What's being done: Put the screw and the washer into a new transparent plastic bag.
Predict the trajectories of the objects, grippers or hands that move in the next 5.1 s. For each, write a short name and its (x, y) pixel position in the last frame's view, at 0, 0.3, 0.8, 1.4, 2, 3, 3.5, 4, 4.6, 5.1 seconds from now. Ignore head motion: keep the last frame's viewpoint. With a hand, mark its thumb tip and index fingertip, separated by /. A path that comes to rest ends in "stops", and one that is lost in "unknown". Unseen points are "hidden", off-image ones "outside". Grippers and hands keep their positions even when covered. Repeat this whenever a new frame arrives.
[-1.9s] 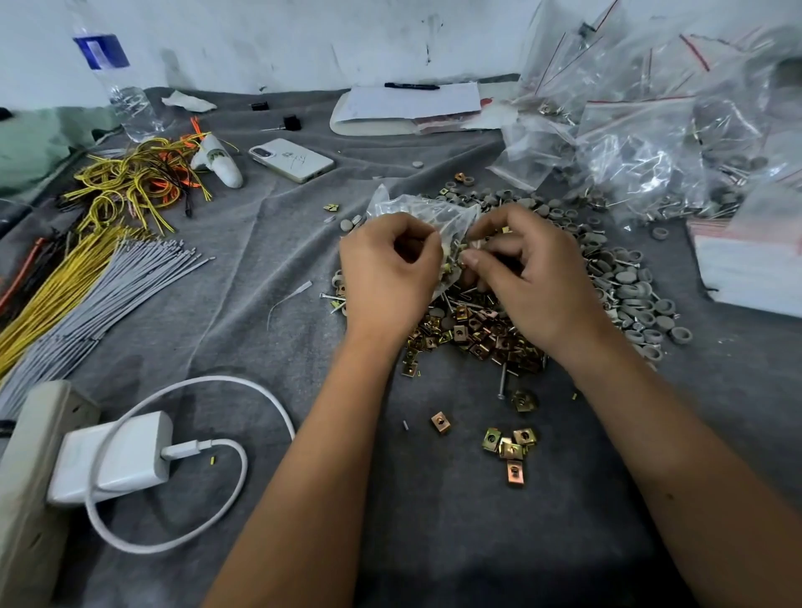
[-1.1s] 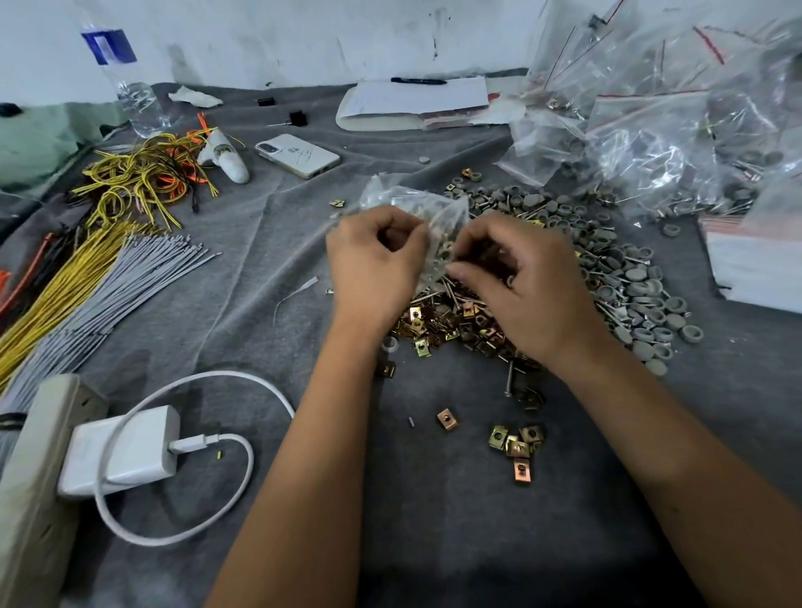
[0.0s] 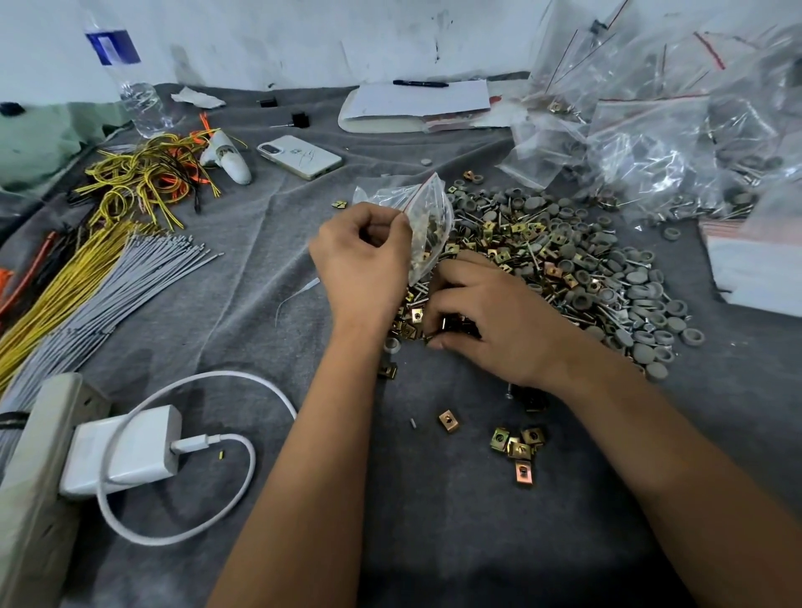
clear zip bag filled with screws and washers: (417, 222) (436, 223) (412, 218) (411, 217) (410, 214) (418, 219) (413, 216) (429, 217) (416, 219) (436, 218)
left hand: (397, 220)/(407, 221) (435, 238)/(440, 244) (391, 217)/(400, 219) (390, 217)/(397, 221) (387, 215)/(395, 218) (398, 218)/(408, 222) (393, 215)/(400, 220) (439, 241)/(446, 247) (396, 219)/(408, 222) (435, 238)/(444, 244)
right hand: (430, 343)/(432, 331) (474, 250)/(476, 236) (440, 305)/(448, 287) (451, 302)/(450, 296) (418, 316)/(414, 297) (468, 238)/(481, 231) (428, 301)/(433, 291) (469, 256)/(463, 242) (438, 293)/(464, 282) (470, 258)/(473, 243)

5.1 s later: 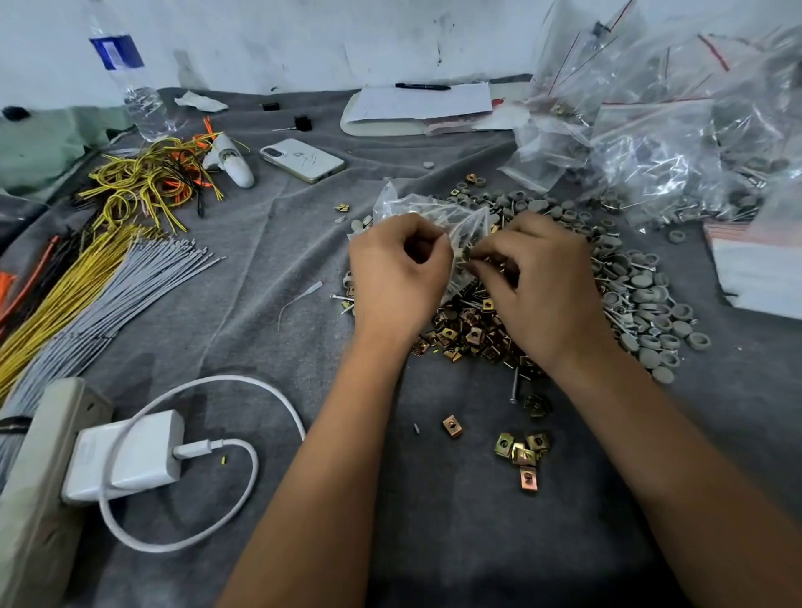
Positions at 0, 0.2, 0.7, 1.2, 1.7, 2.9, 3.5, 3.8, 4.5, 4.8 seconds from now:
clear zip bag filled with screws and washers: (439, 222) (440, 221) (419, 222) (423, 225) (439, 222) (443, 223) (434, 229) (437, 228) (441, 221) (461, 239)
left hand: (438, 242)/(447, 248) (445, 243)/(454, 249) (394, 222)/(405, 226) (401, 224)/(414, 226) (446, 246)/(452, 254) (438, 240)/(449, 246) (417, 228)/(428, 231) (418, 230)/(431, 233) (443, 237)/(450, 245) (451, 243)/(452, 252)
right hand: (474, 262)/(476, 246) (467, 260)/(477, 250) (449, 279)/(468, 262) (486, 261)/(484, 251) (480, 258)/(479, 244) (466, 253)/(474, 243) (467, 274)/(489, 253) (473, 277)/(491, 269) (470, 262)/(474, 248) (510, 225)/(511, 189)

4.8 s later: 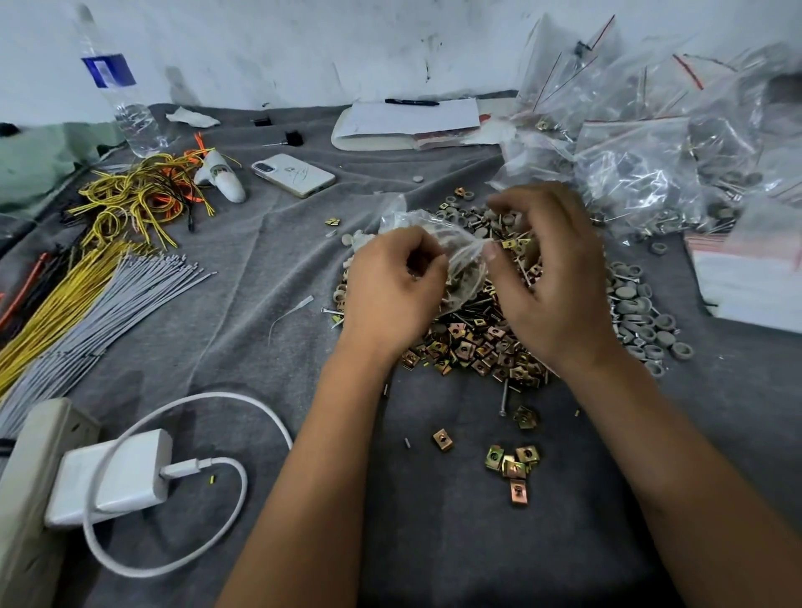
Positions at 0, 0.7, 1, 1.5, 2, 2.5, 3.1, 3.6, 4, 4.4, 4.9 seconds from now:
clear zip bag filled with screws and washers: (449, 255) (507, 240) (520, 251) (513, 267) (498, 262) (482, 258) (506, 274) (505, 298) (506, 304) stops
left hand: (439, 258)/(440, 267) (421, 175)/(458, 215) (452, 274)/(466, 276) (488, 305)/(473, 289) (447, 253)/(461, 260) (422, 225)/(443, 219) (446, 244)/(434, 219) (483, 249)/(477, 236) (483, 258)/(482, 252) (484, 261)/(482, 262) (480, 263)/(482, 266)
right hand: (496, 241)/(496, 207) (504, 234)/(496, 247) (533, 219)/(522, 245) (548, 203)/(541, 231) (544, 188)/(539, 203) (500, 284)/(497, 289) (545, 203)/(539, 207) (492, 241)/(502, 233) (500, 237)/(495, 238) stops

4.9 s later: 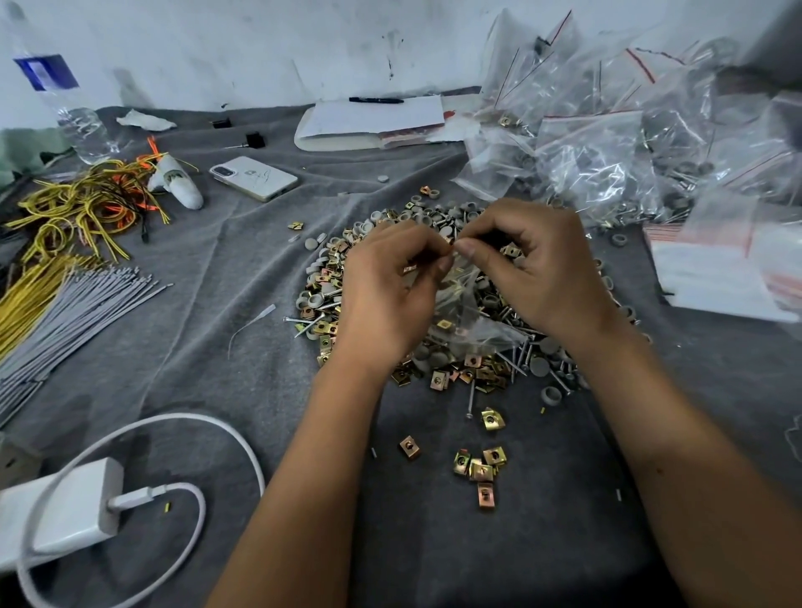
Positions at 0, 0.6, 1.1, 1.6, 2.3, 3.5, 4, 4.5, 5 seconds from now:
clear zip bag filled with screws and washers: (466, 307) (459, 302) (464, 319) (461, 316) (459, 314) (547, 254) (480, 271) (464, 288) (460, 317)
left hand: (441, 263)/(443, 266) (436, 257)/(434, 255) (451, 273)/(442, 279) (438, 264)/(435, 268) (428, 256)/(425, 261) (468, 265)/(468, 251) (457, 276)/(453, 270) (427, 235)/(417, 232) (452, 263)/(442, 253)
right hand: (457, 242)/(457, 242) (471, 240)/(469, 239) (453, 264)/(456, 261) (461, 259)/(458, 251) (461, 259)/(462, 247) unknown

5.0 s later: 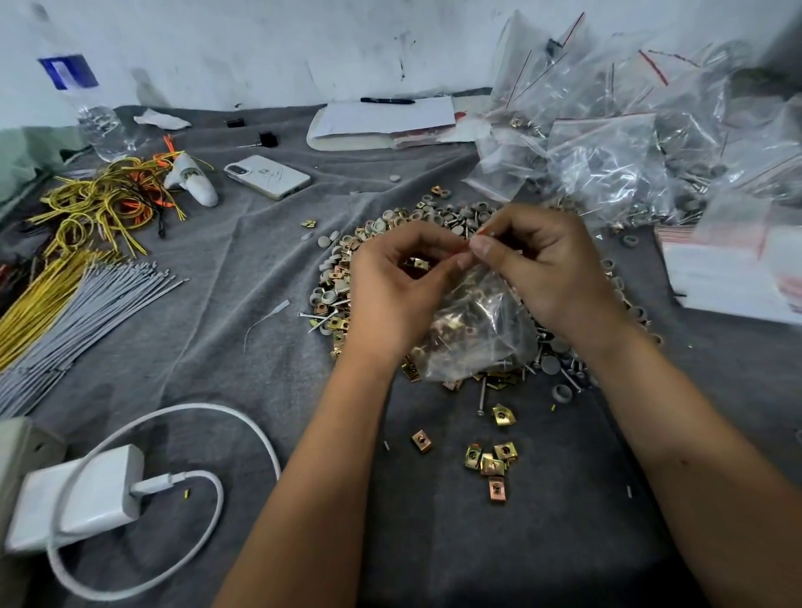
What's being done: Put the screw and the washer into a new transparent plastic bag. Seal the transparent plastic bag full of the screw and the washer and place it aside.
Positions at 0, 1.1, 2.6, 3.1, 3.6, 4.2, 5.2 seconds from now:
clear zip bag filled with screws and washers: (474, 313) (610, 78) (630, 184) stops
clear zip bag with red strip: hidden hidden (555, 230) (473, 261) (428, 204) (468, 236) (482, 237)
left hand: (466, 261)/(456, 251) (581, 96)/(553, 81) (513, 227)/(471, 197) (417, 233)/(429, 256) (389, 194)/(397, 184) (500, 265)/(485, 255) (436, 241)/(430, 255)
right hand: (470, 242)/(471, 251) (648, 107)/(656, 125) (593, 152)/(596, 221) (492, 195)/(513, 233) (500, 202)/(490, 237) (496, 236)/(495, 255) (515, 258)/(546, 278)

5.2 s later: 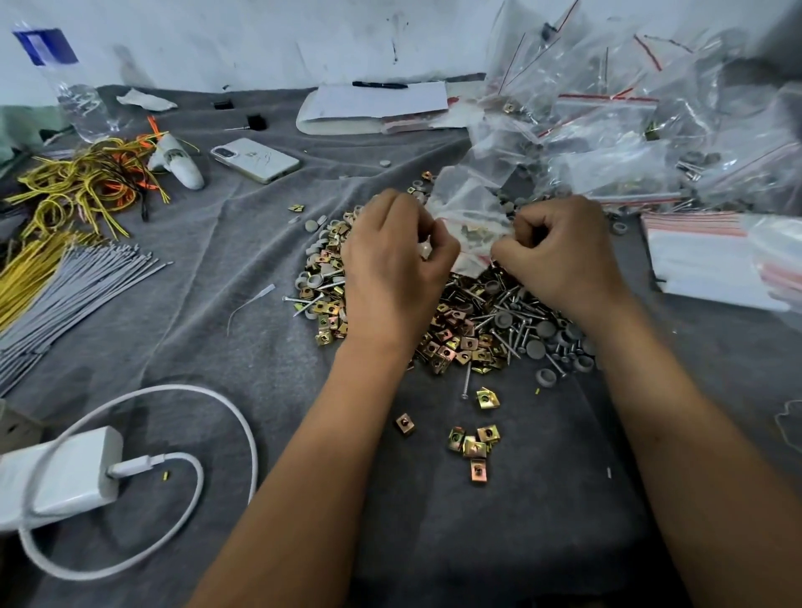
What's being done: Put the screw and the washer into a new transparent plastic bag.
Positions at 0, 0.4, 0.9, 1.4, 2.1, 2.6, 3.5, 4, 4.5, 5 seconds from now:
clear zip bag with red strip: (469, 219) (468, 182) (395, 210) (385, 225) (457, 215) (442, 214) (446, 229) (447, 227) (442, 228) (432, 228)
left hand: (422, 223)/(416, 238) (423, 228)/(418, 228) (416, 246)/(418, 242) (433, 244)/(433, 253) (440, 218)/(447, 215) (421, 212)/(423, 211) (429, 232)/(433, 235) (443, 237)/(447, 240) (437, 237)/(442, 242) (423, 227)/(429, 227)
right hand: (502, 242)/(533, 262) (490, 222)/(502, 215) (500, 330)/(492, 298) (490, 268)/(508, 259) (467, 230)/(476, 217) (449, 249)/(446, 235) (484, 270)/(481, 263) (471, 259)/(460, 249) (467, 285)/(461, 271) (467, 250)/(470, 237)

